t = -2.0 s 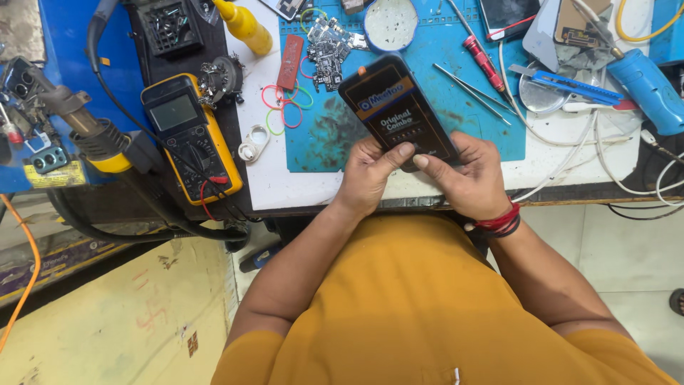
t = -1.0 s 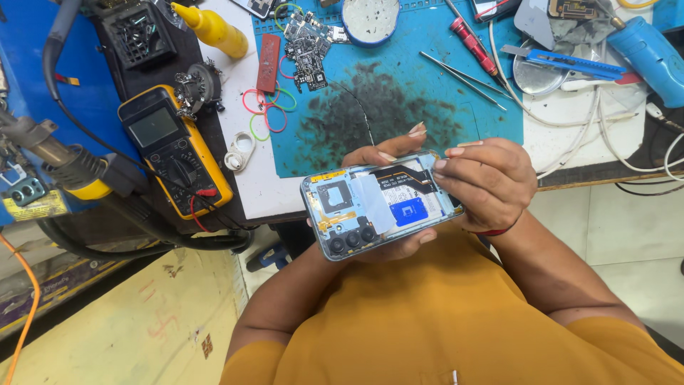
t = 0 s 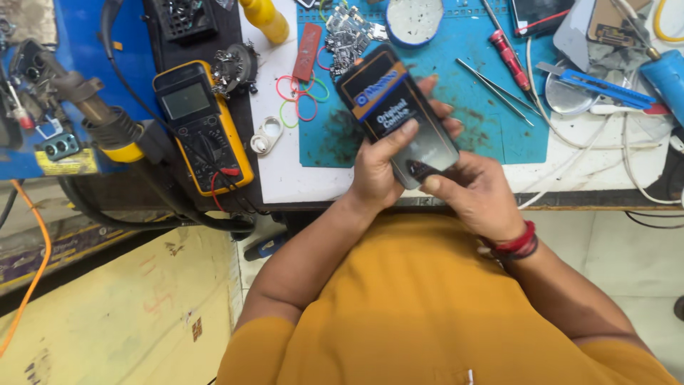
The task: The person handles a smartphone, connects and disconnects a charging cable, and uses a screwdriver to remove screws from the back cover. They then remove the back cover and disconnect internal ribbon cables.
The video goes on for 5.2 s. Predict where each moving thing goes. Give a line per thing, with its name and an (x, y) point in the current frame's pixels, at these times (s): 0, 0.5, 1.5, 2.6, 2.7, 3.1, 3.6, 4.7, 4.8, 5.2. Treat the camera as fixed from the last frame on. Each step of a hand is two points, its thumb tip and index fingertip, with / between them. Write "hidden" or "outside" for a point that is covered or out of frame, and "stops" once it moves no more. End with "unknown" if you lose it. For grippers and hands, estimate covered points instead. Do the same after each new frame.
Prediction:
smartphone with open back: (398, 115) (363, 114) (370, 113) (399, 138) (400, 140) (400, 147) (397, 150) (409, 139) stops
white charging cable: (543, 188) (530, 187) (534, 177) (528, 191) (526, 194) (527, 194) (528, 195) (464, 222) stops
left hand: (403, 120)/(427, 83) (306, 135)/(391, 82) (300, 132)/(399, 75) (317, 111)/(420, 94) (319, 104)/(421, 102) (327, 105)/(420, 108) (334, 106)/(415, 112) (345, 94)/(422, 95) stops
right hand: (427, 180)/(422, 172) (418, 179)/(423, 171) (432, 171)/(409, 185) (425, 184)/(419, 180) (427, 188)/(420, 183) (427, 193)/(419, 188) (427, 195)/(416, 183) (484, 144)/(474, 145) (481, 144)/(472, 147) (472, 147)/(467, 151)

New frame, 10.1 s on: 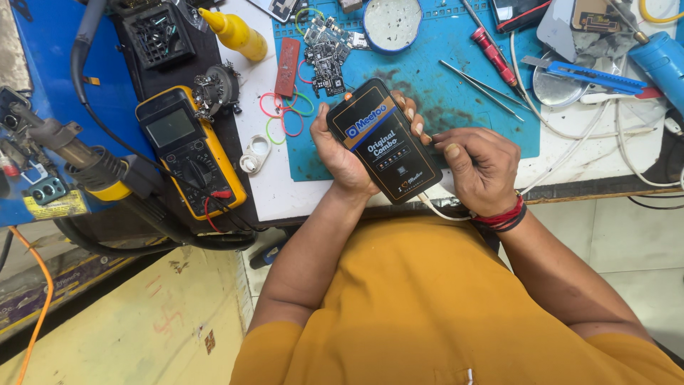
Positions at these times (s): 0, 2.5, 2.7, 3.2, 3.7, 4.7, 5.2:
smartphone with open back: (385, 141) (382, 140) (382, 140) (380, 140) (378, 141) (549, 89) (461, 92)
left hand: (314, 103)/(394, 106) (318, 103)/(392, 99) (318, 103)/(392, 99) (317, 102)/(391, 97) (315, 103)/(390, 99) (436, 199)/(420, 120) (393, 171)/(354, 119)

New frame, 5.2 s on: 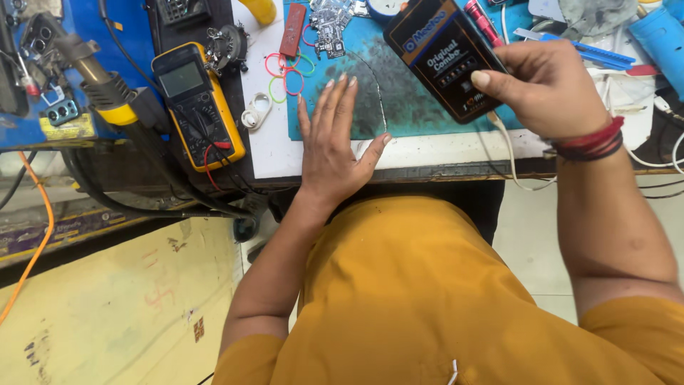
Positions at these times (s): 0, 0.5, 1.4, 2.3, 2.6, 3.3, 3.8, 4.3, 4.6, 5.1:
smartphone with open back: (449, 56) (423, 101) (416, 94) (400, 94) (399, 96) (411, 95) (415, 95) (408, 97) (409, 97) (409, 91)
red precision screwdriver: (484, 24) (484, 24) (445, 42) (424, 79) (417, 86) (388, 83) (395, 83) (396, 84) (400, 78) (421, 69)
left hand: (385, 137)/(351, 81) (393, 148)/(370, 82) (396, 128)/(390, 90) (392, 133)/(373, 68) (395, 133)/(369, 66) (396, 135)/(369, 64) (396, 135)/(369, 64) (396, 135)/(367, 63) (397, 136)/(363, 61) (389, 119)/(375, 78)
right hand: (477, 80)/(469, 70) (455, 115)/(466, 94) (447, 43)/(479, 4) (426, 82)/(450, 50) (419, 90)/(437, 63) (390, 91)/(384, 75) (391, 88)/(388, 70) (402, 84)/(398, 67) (399, 84)/(396, 61) (425, 67)/(446, 34)

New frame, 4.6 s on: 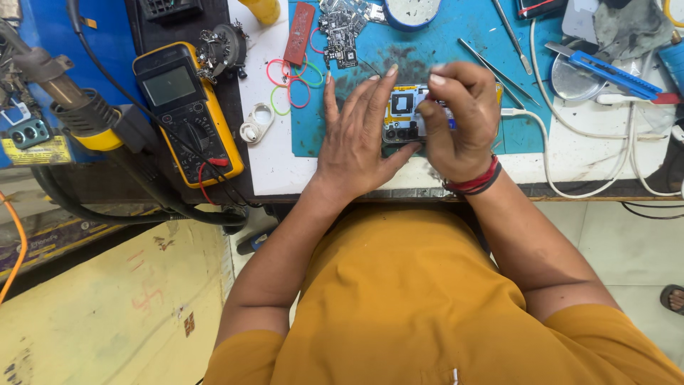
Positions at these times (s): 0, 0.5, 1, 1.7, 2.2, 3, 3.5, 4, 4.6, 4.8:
smartphone with open back: (438, 113) (439, 108) (448, 111) (471, 108) (475, 110) (467, 109) (450, 110) (442, 116) stops
red precision screwdriver: (432, 94) (455, 84) (430, 74) (407, 85) (405, 80) (401, 73) (399, 76) (435, 67) (414, 110) hidden
left hand: (417, 150)/(388, 71) (411, 134)/(399, 90) (376, 105)/(371, 108) (399, 120)/(397, 113) (401, 122)/(396, 116) (396, 122)/(393, 117) (381, 109)/(377, 115) (387, 112)/(388, 92) (353, 98)/(345, 57) (380, 147)/(371, 79)
right hand: (429, 100)/(431, 78) (460, 83)/(490, 48) (430, 77)/(454, 44) (406, 78)/(401, 57) (405, 73)/(395, 53) (408, 71)/(398, 49) (404, 76)/(401, 52) (441, 66)/(466, 30) (420, 113)/(437, 82) (394, 129)/(405, 120)

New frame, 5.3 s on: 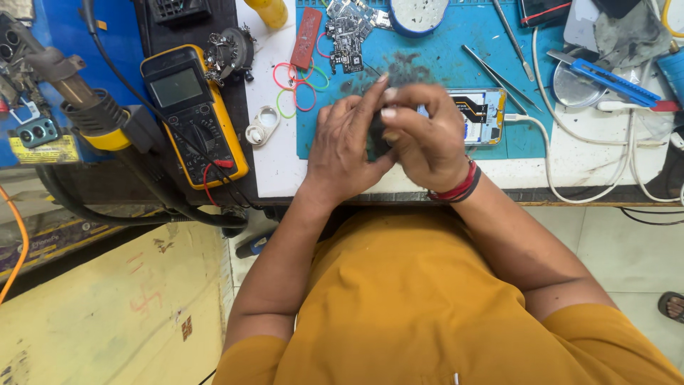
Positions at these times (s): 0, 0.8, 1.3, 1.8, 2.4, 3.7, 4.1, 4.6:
smartphone with open back: (451, 118) (452, 116) (444, 116) (447, 112) (446, 112) (450, 110) (443, 111) (443, 107)
red precision screwdriver: hidden hidden (426, 97) (466, 137) (459, 128) (454, 126) (462, 127) (425, 132)
black camera lens cover: (407, 135) (407, 135) (407, 135) (407, 135) (407, 135) (410, 135) (347, 115) (335, 91)
left hand: (395, 153)/(378, 74) (399, 154)/(380, 71) (397, 144)/(390, 95) (411, 149)/(408, 85) (413, 147)/(411, 98) (409, 153)/(411, 143) (364, 116)/(358, 97) (405, 148)/(396, 109)
right hand: (390, 126)/(385, 114) (401, 119)/(396, 106) (430, 99)/(450, 70) (452, 148)/(434, 133) (443, 138)/(427, 135) (434, 136)/(430, 141) (439, 134)/(437, 129) (424, 139)/(418, 125)

